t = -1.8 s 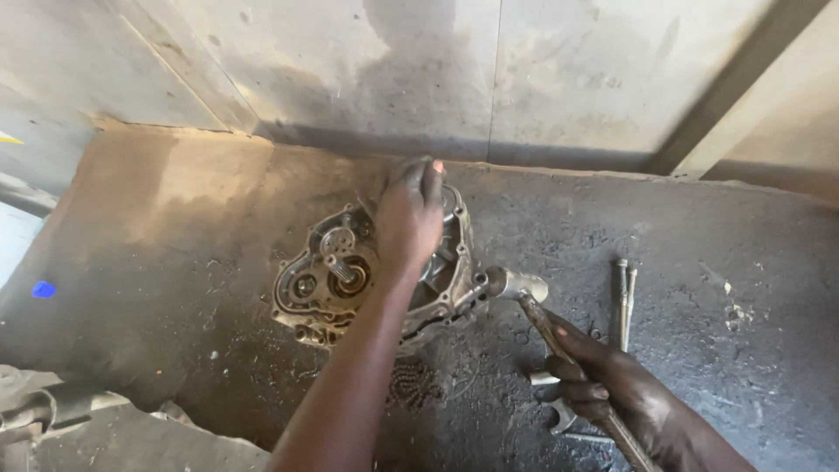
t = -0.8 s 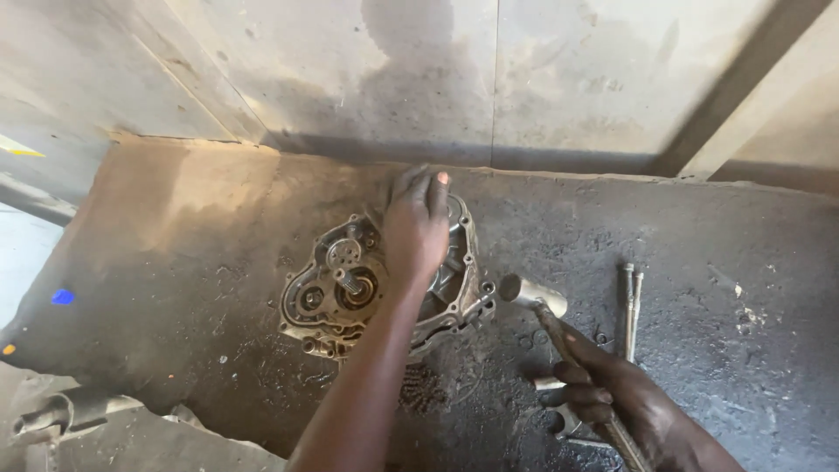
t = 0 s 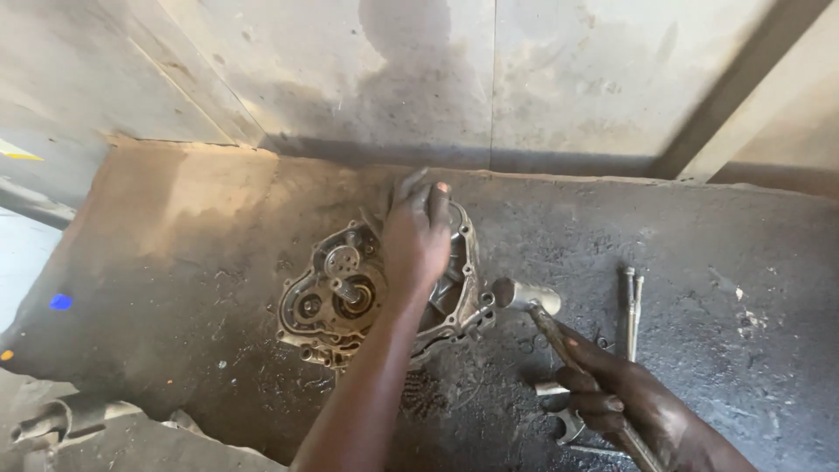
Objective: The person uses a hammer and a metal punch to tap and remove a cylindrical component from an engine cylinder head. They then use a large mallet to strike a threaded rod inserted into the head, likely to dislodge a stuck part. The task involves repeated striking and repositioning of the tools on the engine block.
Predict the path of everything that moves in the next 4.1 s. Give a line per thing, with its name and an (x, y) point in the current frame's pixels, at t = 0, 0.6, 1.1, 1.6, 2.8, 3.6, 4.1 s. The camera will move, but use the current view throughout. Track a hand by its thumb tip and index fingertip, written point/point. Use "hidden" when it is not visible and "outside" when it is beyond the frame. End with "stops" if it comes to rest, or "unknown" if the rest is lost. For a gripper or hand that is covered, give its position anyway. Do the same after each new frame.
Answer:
steel hammer with rebar handle: (553, 337) (570, 350) (562, 351) (549, 356) (559, 281) (525, 268) (525, 268)
left hand: (441, 188)/(452, 196) (441, 186)/(456, 204) (434, 189)/(452, 204) (424, 189)/(440, 190) (432, 189)/(439, 197) (427, 193)/(432, 197) (423, 192)/(425, 187)
right hand: (575, 346)/(546, 324) (576, 354)/(557, 339) (574, 363)/(547, 333) (569, 376)/(540, 340) (551, 272)/(533, 257) (522, 259)/(502, 257) (522, 263)/(502, 251)

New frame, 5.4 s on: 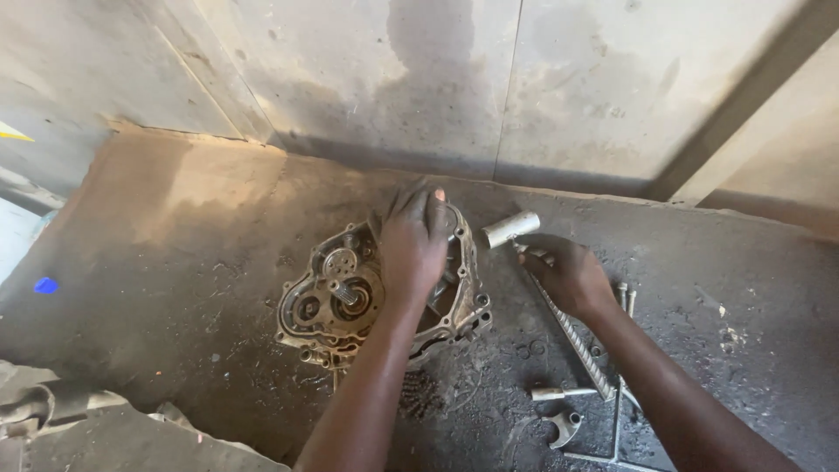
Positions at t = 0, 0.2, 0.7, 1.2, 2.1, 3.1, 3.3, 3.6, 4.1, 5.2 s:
left hand: (440, 188)/(442, 202) (438, 192)/(438, 206) (427, 193)/(428, 197) (256, 345)/(282, 327) (290, 356)/(326, 353) (271, 344)/(291, 336) (326, 384)/(301, 394) (344, 387)/(346, 379) (321, 375)/(271, 347) (397, 291)/(397, 292)
right hand: (517, 255)/(519, 239) (523, 320)/(517, 303) (485, 272)/(497, 237) (484, 241)/(489, 224) (474, 213)/(443, 227) (473, 206)/(455, 187) (401, 223)/(404, 197) (415, 216)/(413, 197) (416, 219)/(412, 199) (414, 223)/(422, 219)

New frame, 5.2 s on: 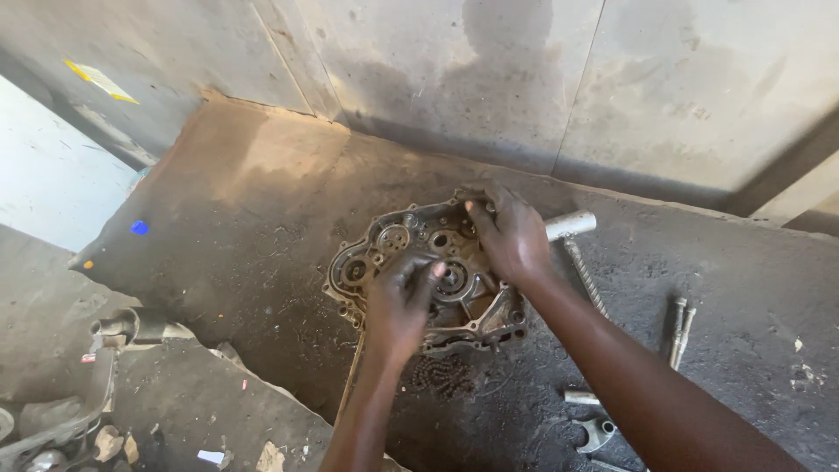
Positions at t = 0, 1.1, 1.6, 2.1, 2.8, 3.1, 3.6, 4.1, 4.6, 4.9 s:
left hand: (443, 268)/(442, 269) (425, 260)/(443, 274) (455, 275)/(456, 280) (438, 291)/(442, 281) (401, 236)/(405, 234) (402, 239)/(408, 238) (403, 239)/(407, 239) (404, 235)/(405, 239) (408, 236)/(404, 237) (347, 229)/(365, 223)

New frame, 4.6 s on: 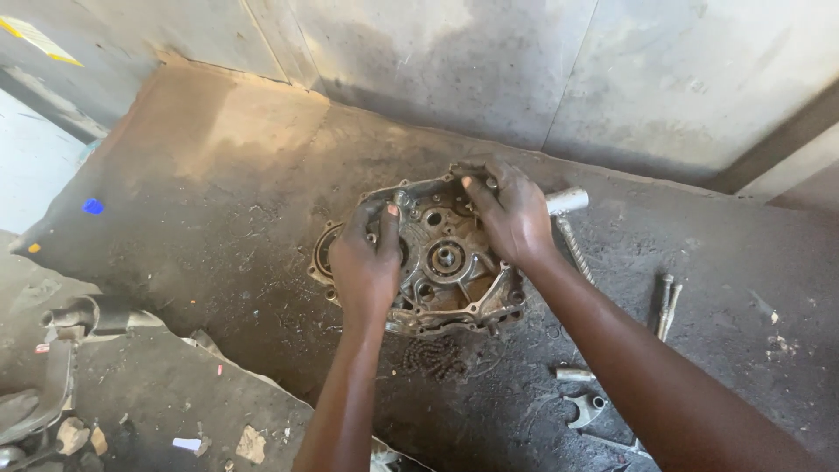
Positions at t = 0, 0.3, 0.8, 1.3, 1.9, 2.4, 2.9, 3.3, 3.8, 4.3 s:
left hand: (403, 215)/(397, 215) (337, 207)/(355, 200) (388, 274)/(368, 227) (385, 276)/(364, 229) (372, 273)/(368, 232) (400, 261)/(380, 234) (397, 257)/(384, 244) (393, 258)/(383, 247) (388, 262)/(393, 233) (394, 251)/(385, 241)

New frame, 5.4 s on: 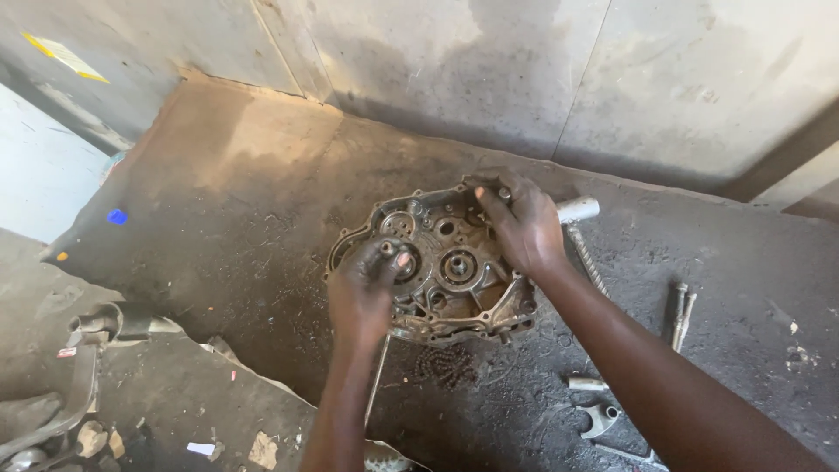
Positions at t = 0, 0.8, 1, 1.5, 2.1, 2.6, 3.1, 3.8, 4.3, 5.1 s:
steel hammer with rebar handle: (585, 256) (585, 256) (585, 256) (585, 256) (585, 256) (603, 259) (490, 124) (376, 104) (356, 118) (452, 153)
left hand: (403, 263)/(400, 242) (403, 255)/(402, 246) (402, 258)/(396, 243) (384, 265)/(383, 243) (474, 251)/(458, 222) (436, 241)/(403, 199) (400, 232)/(375, 208) (401, 234)/(376, 211) (395, 248)/(370, 212) (399, 241)/(380, 211)
right hand: (473, 188)/(485, 193) (472, 187)/(484, 192) (475, 189)/(485, 192) (474, 189)/(485, 195) (562, 195)/(574, 185) (578, 233)/(581, 257) outside/(480, 17) (392, 24)/(373, 81) (403, 18)/(373, 97) (520, 88)/(439, 144)

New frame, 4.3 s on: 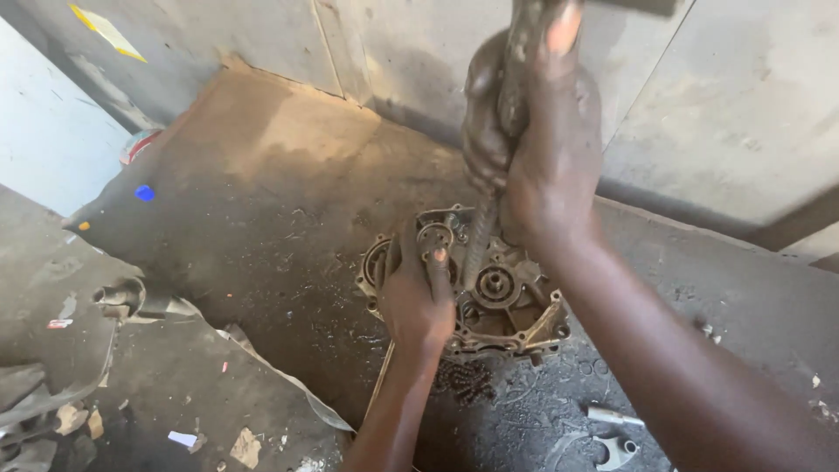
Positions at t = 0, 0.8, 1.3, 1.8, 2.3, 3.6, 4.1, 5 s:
steel hammer with rebar handle: (509, 118) (607, 161) (593, 142) (580, 137) (499, 161) (549, 110) (506, 84) (534, 98)
right hand: (570, 29)/(483, 102) (693, 106)/(554, 153) (622, 103)/(542, 132) (611, 97)/(528, 128) (516, 132)/(462, 175) (600, 38)/(512, 86) (526, 16)/(451, 60) outside/(490, 51)

